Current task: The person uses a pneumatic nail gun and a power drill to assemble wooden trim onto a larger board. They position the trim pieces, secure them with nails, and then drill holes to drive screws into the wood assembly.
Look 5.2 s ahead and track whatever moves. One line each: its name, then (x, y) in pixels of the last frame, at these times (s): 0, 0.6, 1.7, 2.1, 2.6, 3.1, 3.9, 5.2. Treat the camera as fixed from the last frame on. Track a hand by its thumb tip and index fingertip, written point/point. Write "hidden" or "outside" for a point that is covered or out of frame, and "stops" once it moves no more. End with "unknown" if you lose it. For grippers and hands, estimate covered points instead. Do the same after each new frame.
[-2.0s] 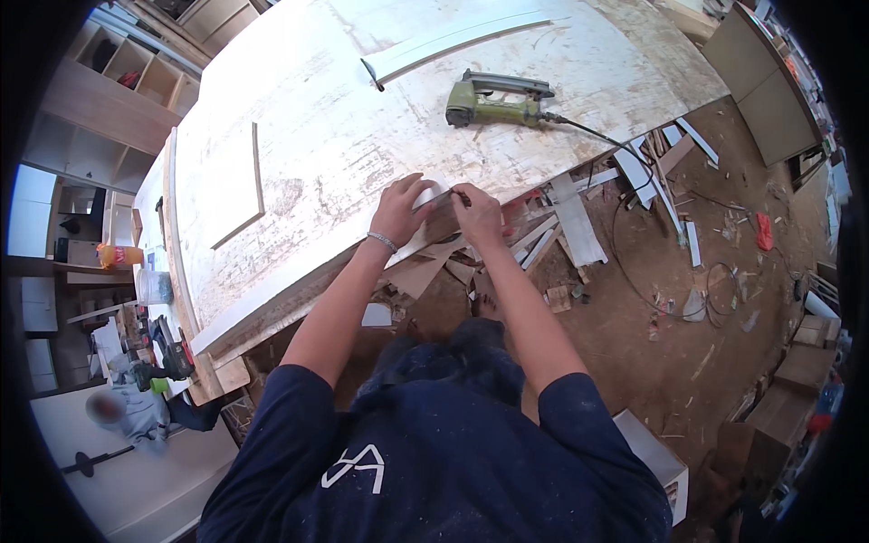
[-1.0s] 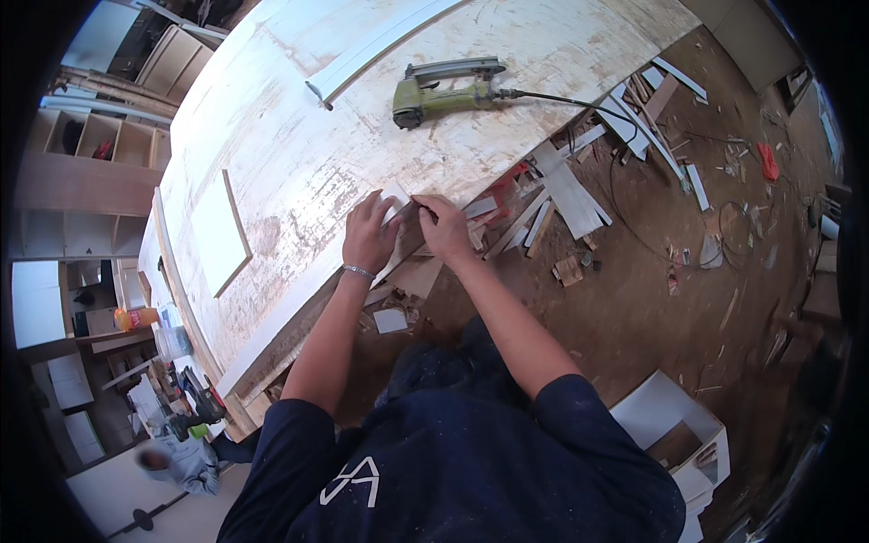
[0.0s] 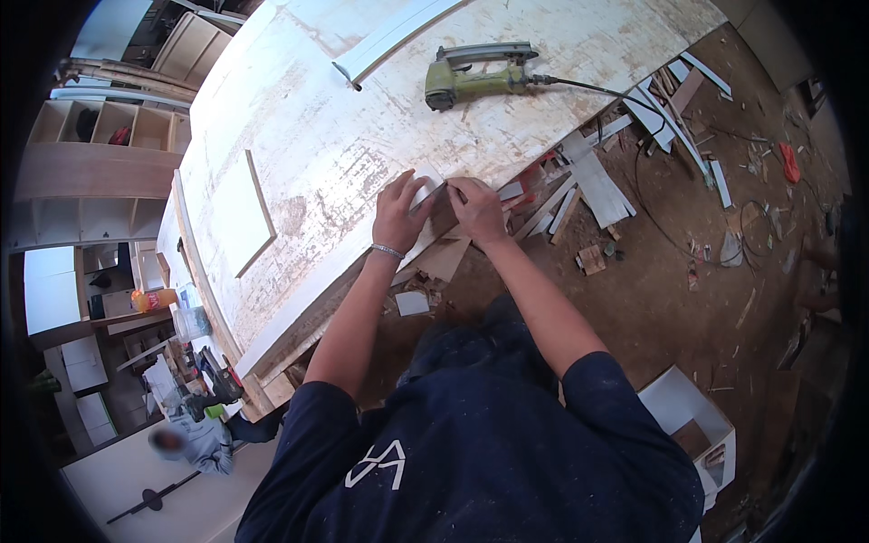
green pneumatic nail gun: (472, 79) (472, 79) (478, 152) (470, 155) (520, 129) (569, 192) (532, 185) (398, 218)
long white wooden trim assembly: (337, 271) (335, 271) (325, 294) (326, 297) (335, 285) (344, 247) (331, 283) (336, 292)
left hand: (430, 199)/(423, 179) (430, 201)/(424, 180) (440, 199)/(397, 152) (427, 200)/(391, 156) (440, 194)/(413, 152) (431, 206)/(438, 180) (358, 262)/(355, 234) (367, 262)/(359, 227)
right hand: (451, 188)/(450, 182) (455, 189)/(455, 176) (474, 175)/(498, 165) (464, 178)/(486, 164) (507, 154)/(532, 135) (564, 208)/(573, 199) (521, 216)/(533, 210) (388, 250)/(413, 224)

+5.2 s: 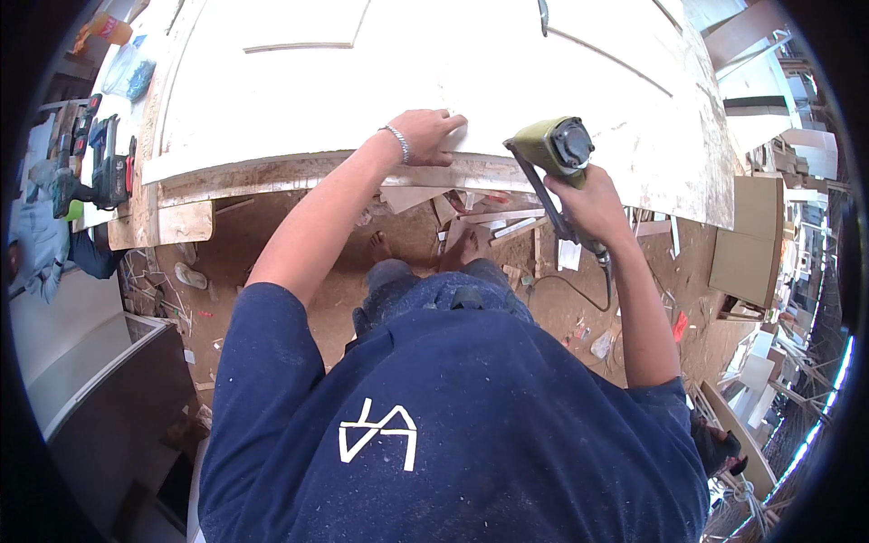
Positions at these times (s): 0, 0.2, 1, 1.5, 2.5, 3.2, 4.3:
green pneumatic nail gun: (554, 163) (562, 168) (530, 154) (535, 154) (496, 151) (424, 133) (436, 141)
long white wooden trim assembly: (373, 153) (379, 152) (372, 153) (377, 153) (357, 149) (361, 147) (336, 149)
left hand: (444, 155)/(461, 121) (443, 153)/(459, 119) (448, 155)/(463, 120) (396, 156)/(410, 114) (348, 159)/(353, 134) (352, 160)/(355, 140) (274, 166)/(289, 119)
right hand: (549, 182)/(561, 178) (555, 187)/(564, 182) (524, 169)/(538, 175) (530, 167)/(540, 169) (487, 168)/(501, 165) (417, 154)/(443, 155) (428, 158)/(453, 155)

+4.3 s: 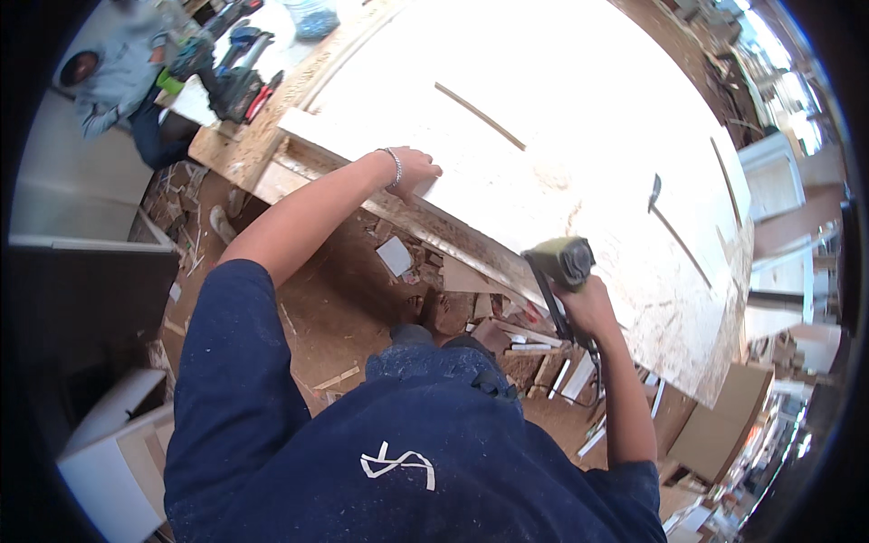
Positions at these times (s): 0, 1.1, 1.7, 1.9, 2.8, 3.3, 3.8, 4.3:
green pneumatic nail gun: (561, 273) (500, 234) (461, 210) (465, 211) (462, 227) (488, 232) (484, 230) (479, 230)
long white wooden trim assembly: (468, 227) (471, 225) (469, 224) (467, 221) (435, 212) (417, 185) (416, 178) (422, 192)
left hand: (409, 206)/(441, 174) (401, 194)/(398, 183) (404, 197)/(404, 184) (405, 198)/(409, 182) (337, 156)/(360, 137) (318, 147)/(319, 108) (303, 145)/(308, 115) (298, 140)/(305, 117)
right hand: (554, 285)/(564, 288) (486, 243)/(497, 259) (446, 222)/(459, 239) (448, 224)/(464, 240) (440, 232)/(462, 240) (476, 240)/(485, 255) (470, 239)/(481, 252) (464, 238)/(479, 251)

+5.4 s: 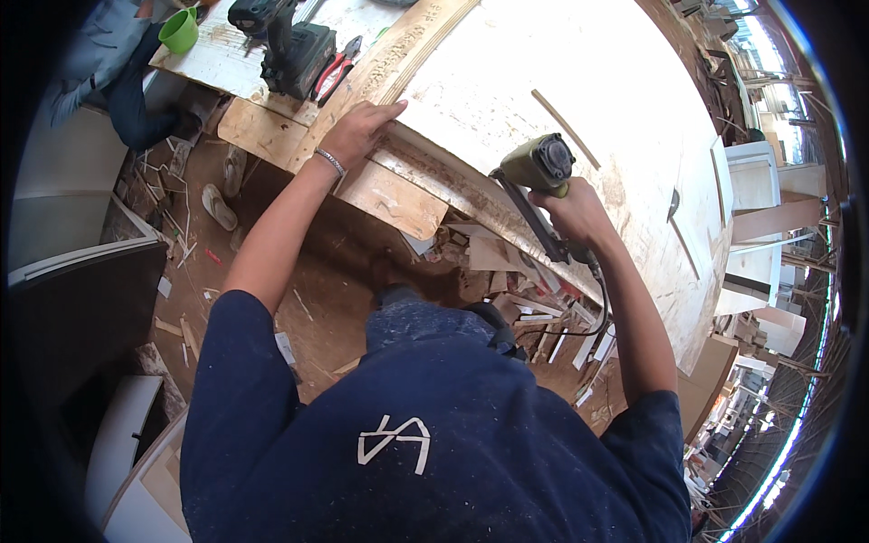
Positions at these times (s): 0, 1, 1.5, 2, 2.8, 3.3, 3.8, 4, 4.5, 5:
green pneumatic nail gun: (538, 178) (546, 184) (566, 178) (540, 199) (538, 244) (545, 328) (512, 414) (517, 423) (575, 347) (591, 162)
long white wooden trim assembly: (523, 204) (544, 204) (523, 192) (494, 233) (533, 215) stops
red-handled pliers: (335, 72) (335, 72) (335, 72) (335, 72) (316, 78) (648, 194) (659, 404) (656, 415) hidden hidden
left hand: (388, 126)/(406, 104) (416, 126)/(398, 108) (410, 117)/(391, 118) (352, 124)/(344, 129) (333, 53)/(320, 49) (642, 183)/(638, 173) (664, 395)/(663, 385) (657, 409)/(658, 396) (561, 204)/(557, 192) (441, 116)/(404, 107)
right hand: (535, 198)/(542, 206) (536, 200)/(542, 210) (558, 189)/(559, 193) (535, 216)/(526, 219) (526, 255)/(519, 257) (537, 330)/(528, 333) (515, 406)/(501, 409) (518, 413)/(507, 414) (563, 348)/(561, 351) (579, 176)/(579, 173)

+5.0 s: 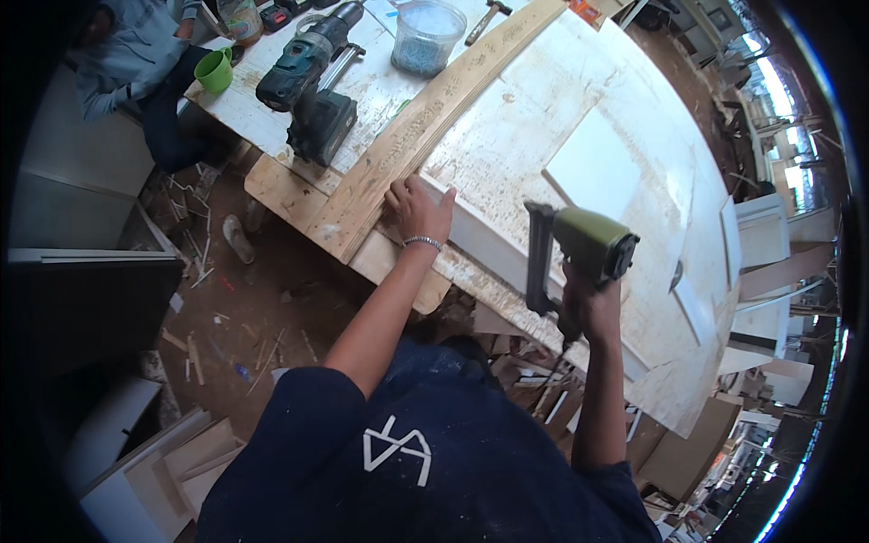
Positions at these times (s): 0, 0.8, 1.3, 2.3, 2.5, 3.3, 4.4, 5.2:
green pneumatic nail gun: (584, 252) (564, 244) (466, 213) (454, 224) (452, 224) (455, 231) (574, 313) (415, 313)
long white wooden trim assembly: (536, 282) (526, 296) (543, 286) (550, 305) (549, 306) (543, 308) (530, 292) (524, 365)
left hand: (451, 194)/(416, 183) (432, 243)/(400, 229) (447, 238)/(413, 230) (457, 247)/(427, 252) (455, 245)/(423, 254) (454, 246)/(423, 259) (432, 187)/(414, 193) (354, 150)/(340, 203)
right hand: (570, 266)/(572, 263) (565, 257)/(564, 247) (491, 215)/(501, 216) (472, 242)/(479, 231) (471, 242)/(480, 234) (470, 246)/(479, 241) (555, 318)/(560, 322) (437, 281)/(437, 265)

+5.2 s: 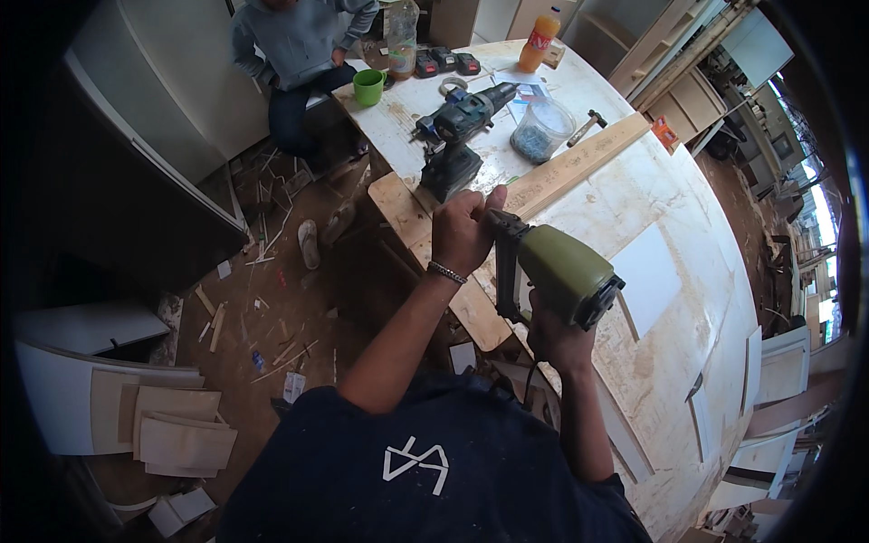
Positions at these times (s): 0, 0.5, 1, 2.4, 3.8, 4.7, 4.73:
green pneumatic nail gun: (554, 274) (580, 258) (625, 319) (673, 457) (675, 467) stops
long white wooden trim assembly: (577, 376) (577, 376) (577, 376) (631, 393) (619, 382) (790, 318) (783, 313)
left hand: (504, 188)/(475, 223) (499, 199)/(476, 222) (383, 251)/(387, 250) (576, 364)/(583, 340) (594, 360)/(576, 332) (682, 374)/(685, 337) (680, 374)/(686, 340)
right hand: (531, 299)/(535, 287) (547, 281)/(553, 275) (605, 334)/(608, 323) (666, 462)/(671, 459) (613, 397)/(620, 387) (714, 332)/(731, 322) (716, 330)/(733, 322)

